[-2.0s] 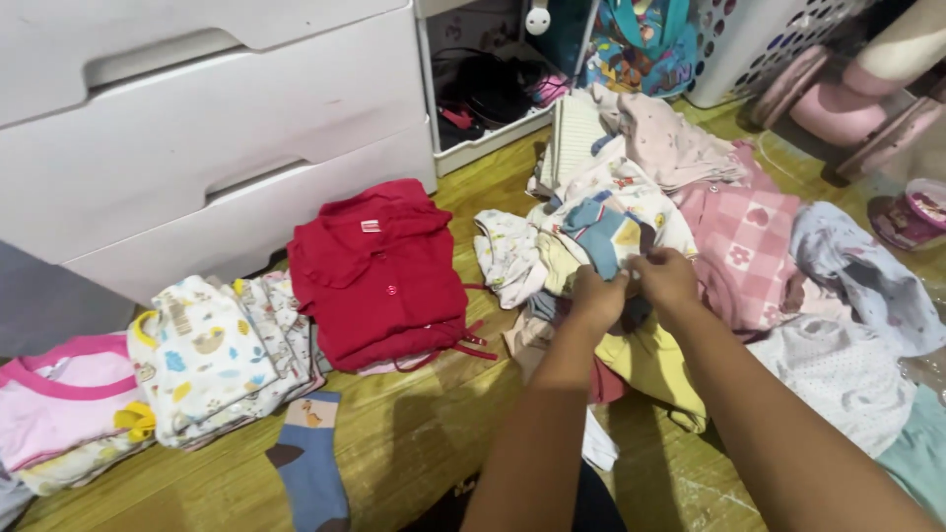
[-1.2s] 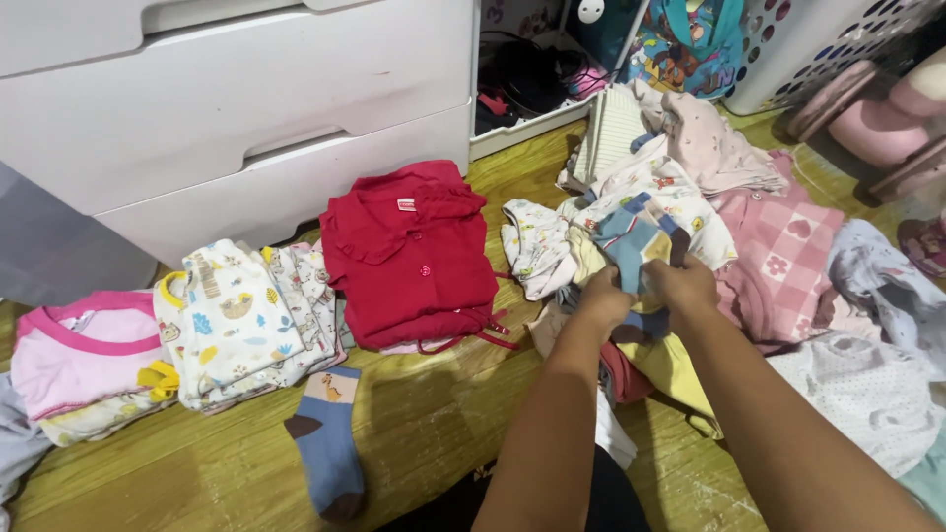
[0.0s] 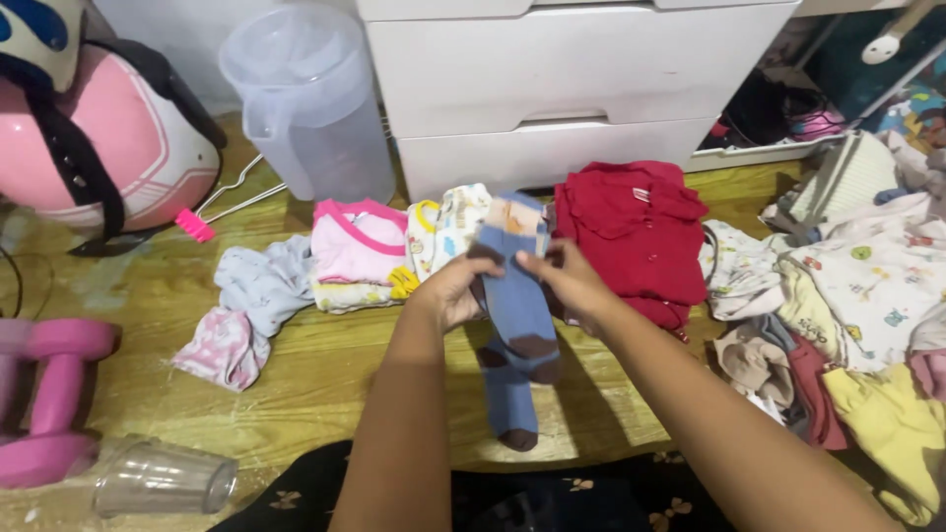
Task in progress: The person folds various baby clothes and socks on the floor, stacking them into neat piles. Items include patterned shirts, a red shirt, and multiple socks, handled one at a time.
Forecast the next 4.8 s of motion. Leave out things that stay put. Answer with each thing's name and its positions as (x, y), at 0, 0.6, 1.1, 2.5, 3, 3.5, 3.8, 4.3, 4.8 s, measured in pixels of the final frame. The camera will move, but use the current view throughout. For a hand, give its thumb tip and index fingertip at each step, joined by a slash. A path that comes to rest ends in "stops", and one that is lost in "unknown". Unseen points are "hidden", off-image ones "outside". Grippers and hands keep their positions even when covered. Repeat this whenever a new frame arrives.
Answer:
blue sock with brown heel and toe: (511, 402) (510, 411) (556, 320) (485, 299) hidden hidden hidden hidden hidden
blue sock with peach cuff and lettering: (519, 288) (511, 368) (583, 274) (556, 230) (552, 259) (539, 283) (537, 285) (514, 298) (506, 298)
blue sock with peach cuff and lettering: (532, 355) hidden hidden (580, 196) (557, 184) (572, 221) (576, 237) (593, 240) (588, 228)
teal and yellow socks: hidden hidden (559, 280) (475, 250) (458, 223) stops
left hand: (500, 270)/(508, 255) (516, 345)/(505, 342) (542, 227)/(551, 270) (505, 198)/(500, 194) (550, 240)/(557, 226) (529, 244)/(546, 241) (532, 236)/(542, 224) (543, 256)/(549, 243) (536, 274)/(545, 259)
right hand: (524, 252)/(535, 249) (517, 337)/(515, 323) (576, 259)/(555, 251) (580, 199)/(557, 198) (585, 214)/(561, 217) (579, 227)/(569, 207) (582, 216)/(574, 210) (614, 208)/(604, 197) (621, 207)/(609, 217)

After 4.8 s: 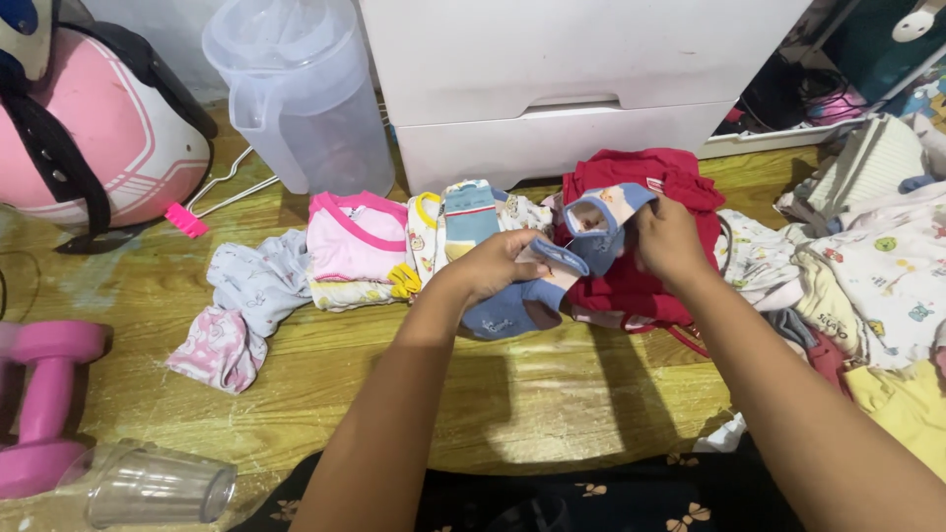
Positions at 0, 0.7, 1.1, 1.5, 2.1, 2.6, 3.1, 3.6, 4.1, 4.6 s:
blue sock with peach cuff and lettering: (517, 300) (527, 301) (528, 312) (527, 327) (524, 320) (536, 315) (536, 310) (544, 300) (554, 278) (543, 287)
blue sock with peach cuff and lettering: (603, 225) (618, 214) (611, 194) (603, 213) (583, 228) (584, 268) (573, 249) (572, 272) (567, 253) (571, 264)
left hand: (549, 275)/(559, 259) (558, 279)/(567, 257) (557, 277)/(560, 261) (570, 280)/(569, 273) (553, 243)/(557, 242) (558, 251)/(567, 229) (554, 239)/(539, 213) (540, 273)/(545, 268) (545, 259)/(541, 252) (558, 231)/(559, 219)
right hand: (639, 203)/(625, 212) (635, 192)/(635, 183) (627, 194)/(631, 179) (619, 193)/(616, 166) (579, 240)/(591, 203) (584, 262)/(585, 242) (582, 233)/(567, 242) (567, 262)/(564, 257) (563, 261)/(586, 239) (577, 249)/(575, 235)

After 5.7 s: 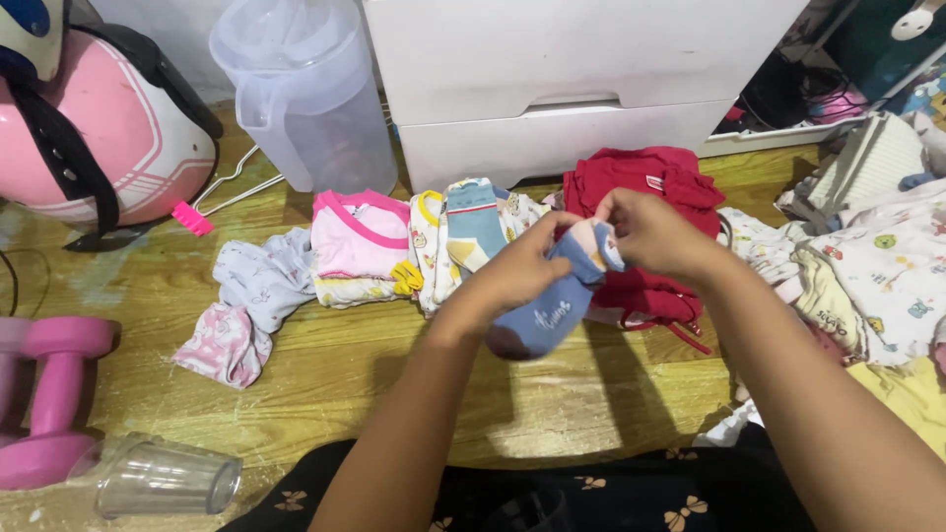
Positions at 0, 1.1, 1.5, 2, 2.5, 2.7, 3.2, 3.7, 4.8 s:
blue sock with brown heel and toe: hidden hidden (497, 298) (505, 289) (488, 281) (491, 253) (524, 260) (542, 293) (562, 300)
blue sock with peach cuff and lettering: (553, 300) (417, 229) (398, 235) (397, 248) (398, 263) stops
teal and yellow socks: (475, 225) (475, 225) (475, 225) (500, 228) (543, 235) (569, 212) (580, 257) (581, 274) (553, 252)
left hand: (572, 264)/(584, 225) (393, 187)/(379, 187) (402, 247)/(397, 226) (455, 229)/(451, 225) (502, 225)/(495, 238) (468, 214)/(475, 218) (504, 248)/(507, 221) (551, 220)/(537, 234) (529, 222)/(515, 201)
right hand: (598, 246)/(593, 227) (421, 206)/(438, 188) (411, 247)/(415, 222) (519, 207)/(521, 205) (549, 232)/(543, 222) (579, 213)/(566, 203) (588, 223)/(570, 212) (564, 252)/(557, 239) (553, 222)/(574, 215)

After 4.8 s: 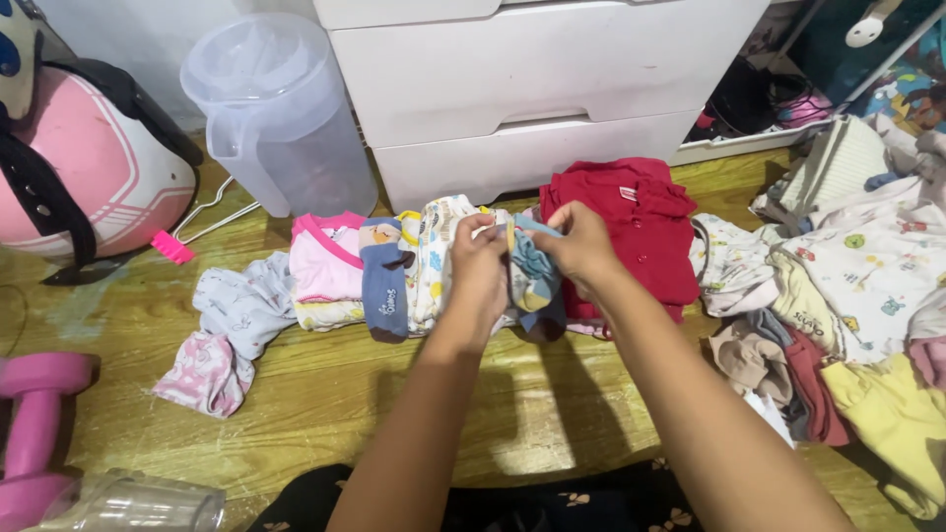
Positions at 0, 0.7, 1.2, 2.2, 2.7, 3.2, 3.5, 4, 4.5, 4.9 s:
blue sock with brown heel and toe: (542, 313) (543, 309) (528, 295) (404, 278) (408, 286) (382, 288) stops
teal and yellow socks: (532, 266) (543, 277) (546, 237) (398, 206) stops
white animal-print baby garment: (872, 270) (872, 270) (872, 270) (872, 270) (872, 270) (872, 270) (872, 270) (848, 280) (854, 283) (890, 282)
left hand: (507, 237)/(492, 217) (538, 257)/(528, 236) (518, 220)/(504, 219) (394, 242)/(366, 240) (408, 246)/(376, 226) (658, 190)/(644, 165) (806, 282)/(819, 252) (798, 358)/(818, 314) (804, 357)/(821, 313) (829, 322)/(792, 275)
right hand: (531, 236)/(550, 228) (536, 241)/(541, 231) (548, 286)/(532, 226) (414, 290)/(419, 280) (432, 300)/(433, 276) (713, 231)/(710, 214) (881, 293)/(891, 275) (889, 305)/(926, 278) (898, 293)/(895, 297) (928, 259)/(929, 256)

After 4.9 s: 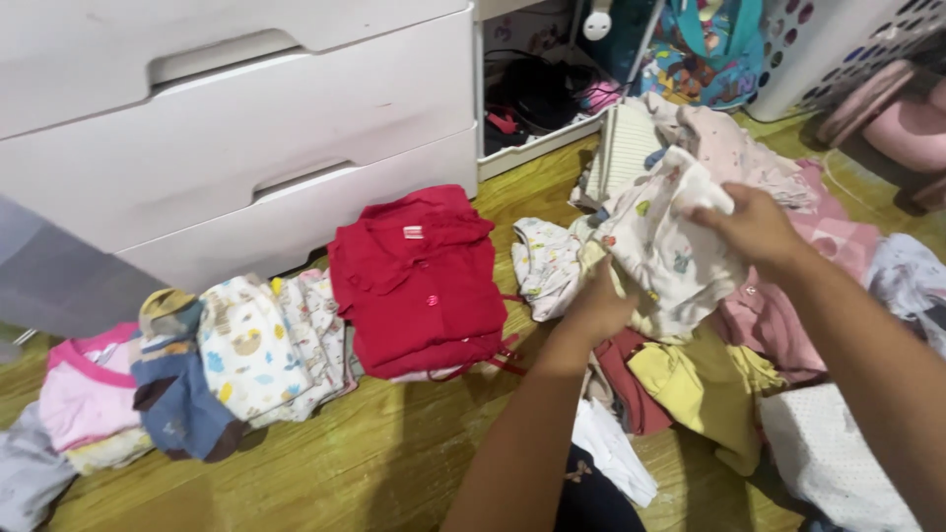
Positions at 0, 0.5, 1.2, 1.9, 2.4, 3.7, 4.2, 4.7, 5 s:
white animal-print baby garment: (673, 244) (457, 265) (272, 333) (270, 344) (239, 351) (239, 351) (239, 351) hidden hidden
white printed shirt with green patch: (547, 266) (547, 266) (547, 266) (547, 266) (547, 266) (490, 207) (321, 257) (306, 318) (320, 318)
left hand: (638, 296)/(603, 255) (420, 236)/(460, 229) (220, 335)/(217, 321) (266, 345)/(249, 313) (418, 229)/(413, 214) (470, 193)/(503, 194) (238, 244)/(292, 225) (197, 342)/(158, 324) (258, 342)/(220, 325)
right hand: (689, 216)/(694, 211) (490, 327)/(481, 303) (292, 314)/(287, 268) (273, 379)/(246, 350) (490, 219)/(473, 222) (536, 230)/(529, 227) (370, 243)/(378, 218) (417, 248)/(415, 243) (422, 251)/(418, 247)

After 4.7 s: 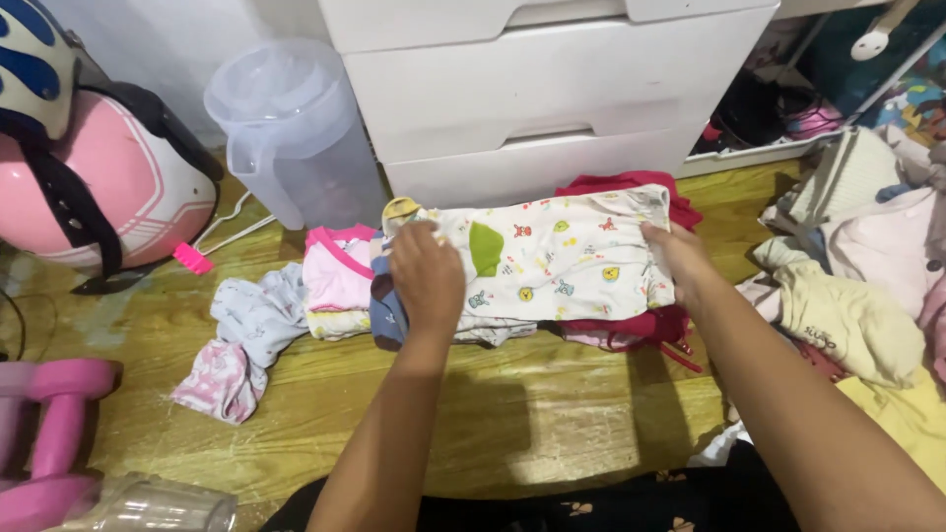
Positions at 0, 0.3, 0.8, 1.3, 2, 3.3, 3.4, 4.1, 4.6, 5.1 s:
white printed shirt with green patch: (540, 259) (543, 263) (542, 261) (493, 269) (492, 269) (465, 271) (465, 269) (469, 272) (467, 266) (473, 273)
left hand: (448, 252)/(426, 226) (484, 269)/(458, 244) (535, 264)/(520, 235) (437, 214)/(476, 228) (508, 241)/(515, 231) (467, 269)/(452, 233) (467, 269)/(452, 232) (465, 248)/(451, 230) (468, 270)/(455, 223) (471, 243)/(457, 209)
right hand: (641, 226)/(633, 223) (645, 231)/(635, 227) (642, 228)/(633, 228) (501, 231)/(495, 227) (532, 247)/(551, 145) (473, 278)/(472, 236) (473, 276)/(471, 235) (482, 251)/(486, 236) (476, 288)/(474, 248) (480, 275)/(489, 236)

